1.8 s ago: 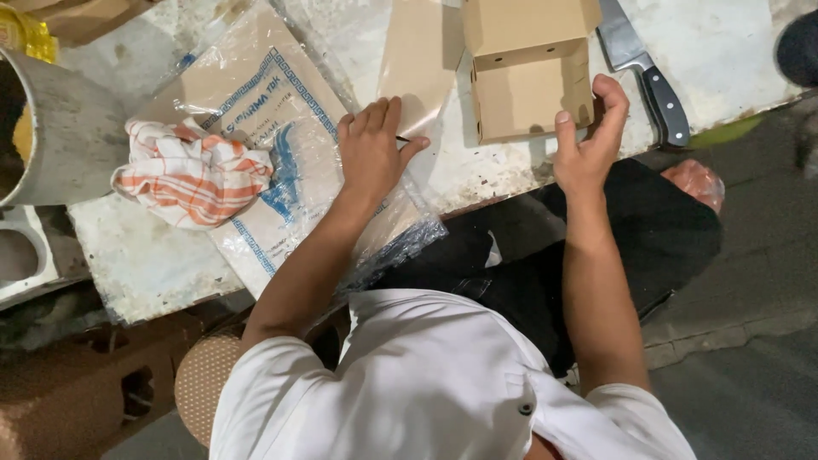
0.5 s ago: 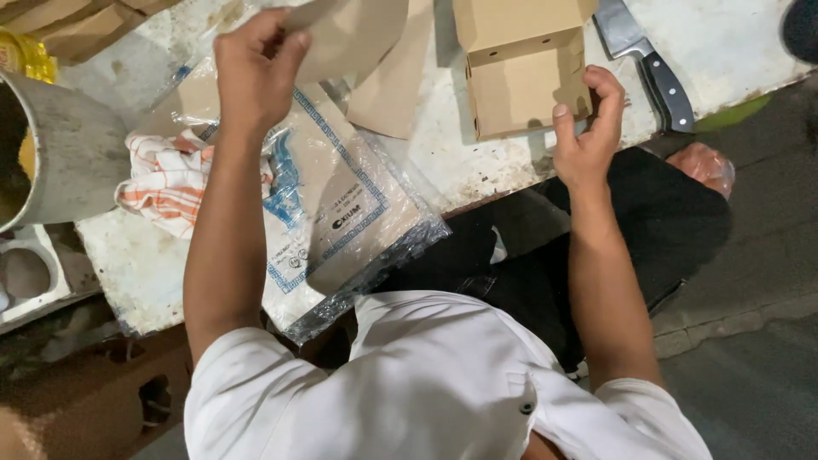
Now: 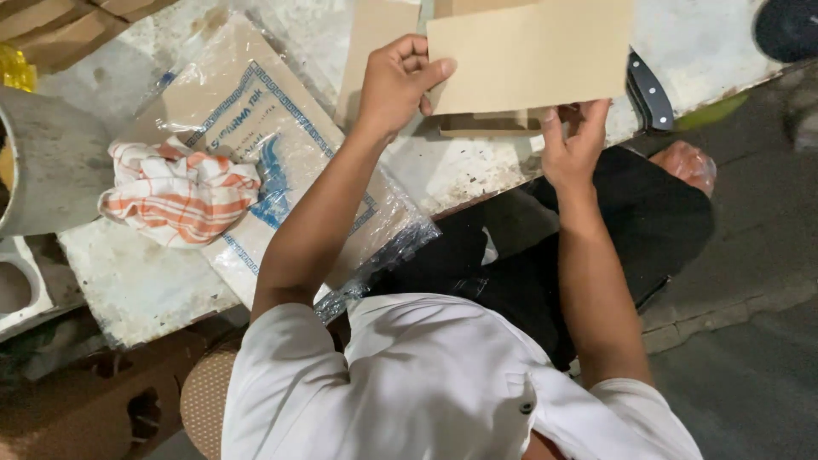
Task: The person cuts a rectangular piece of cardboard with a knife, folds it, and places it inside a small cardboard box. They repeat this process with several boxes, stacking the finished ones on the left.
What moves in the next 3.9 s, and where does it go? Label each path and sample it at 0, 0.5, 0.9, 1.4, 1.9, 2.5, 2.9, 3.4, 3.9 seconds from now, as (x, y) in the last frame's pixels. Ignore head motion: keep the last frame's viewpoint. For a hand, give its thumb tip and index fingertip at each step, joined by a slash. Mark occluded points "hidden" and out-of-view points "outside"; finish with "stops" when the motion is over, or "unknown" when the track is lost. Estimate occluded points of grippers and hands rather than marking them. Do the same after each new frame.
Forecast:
small brown cardboard box: (488, 124) (488, 124) (488, 124) (488, 124) (491, 69) (495, 68) (499, 89) (498, 91) (478, 96)
brown paper liner sheet: (530, 54) (525, 58) (504, 75) (497, 89) (486, 95) (488, 101) (488, 101) hidden hidden
left hand: (450, 63)/(435, 65) (432, 68)/(433, 60) (432, 98)/(444, 106) (432, 102)/(448, 107) (437, 133)/(429, 129) outside/(437, 10) (429, 83)/(467, 33) (458, 143)/(478, 96) (455, 147)/(434, 94)
right hand: (553, 111)/(587, 78) (589, 120)/(607, 78) (607, 118)/(606, 78) (525, 130)/(538, 100) (500, 147)/(538, 115) (519, 146)/(574, 95) (531, 139)/(575, 100) (535, 143)/(599, 99) (536, 129)/(550, 99)

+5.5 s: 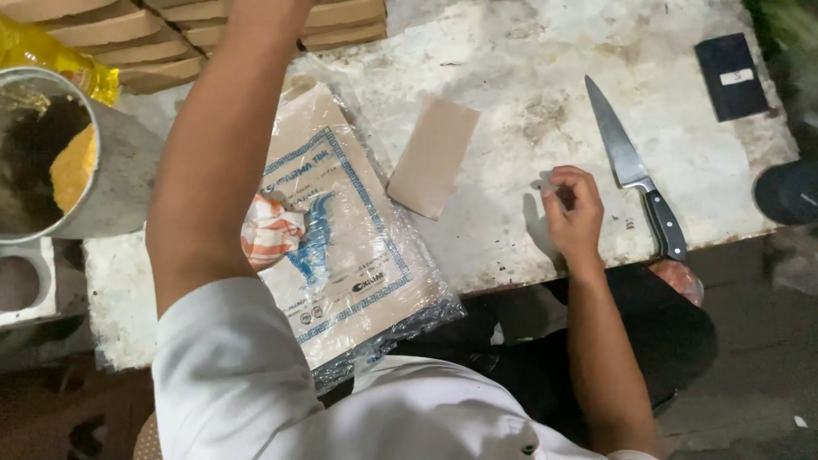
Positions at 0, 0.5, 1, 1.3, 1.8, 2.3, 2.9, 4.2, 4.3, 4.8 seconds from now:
brown paper liner sheet: (433, 156) (433, 156) (433, 156) (433, 156) (433, 156) (433, 156) (444, 186) (520, 181) (522, 174) (523, 182)
small brown cardboard box: hidden hidden outside (559, 155) (554, 171) (539, 162) (543, 174) (542, 145) stops
right hand: (546, 186)/(553, 181) (541, 185)/(544, 182) (558, 186)/(578, 163) (598, 185)/(607, 158) (572, 188)/(588, 164) (574, 189)/(584, 167) (572, 189)/(581, 172) (586, 195)/(587, 177) (565, 197)/(587, 174) (587, 187)/(567, 198)

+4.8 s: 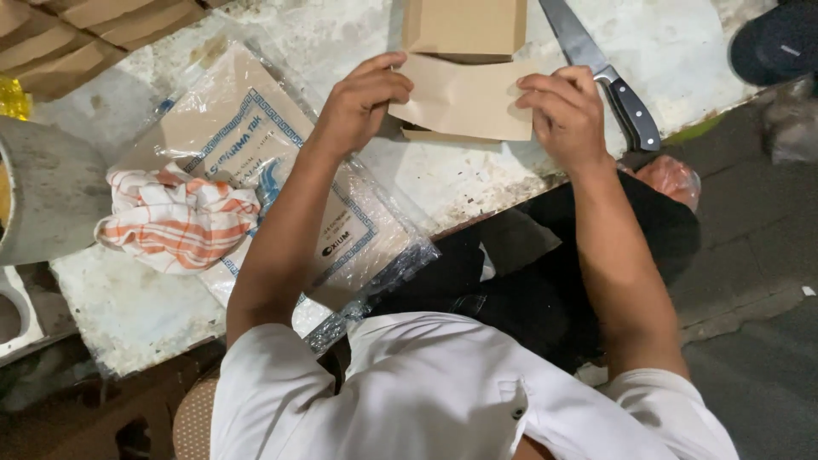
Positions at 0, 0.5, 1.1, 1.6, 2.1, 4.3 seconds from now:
small brown cardboard box: (464, 54) (456, 75) (453, 76) (459, 80) (460, 109) hidden
left hand: (397, 91)/(409, 100) (397, 115)/(400, 118) (403, 73)/(409, 53) (401, 47)/outside (416, 163)/(435, 113) outside
right hand: (539, 89)/(519, 106) (513, 108)/(502, 108) (545, 138)/(504, 82) (503, 144)/(510, 114) (511, 147)/(530, 111) (452, 120)/(448, 118)

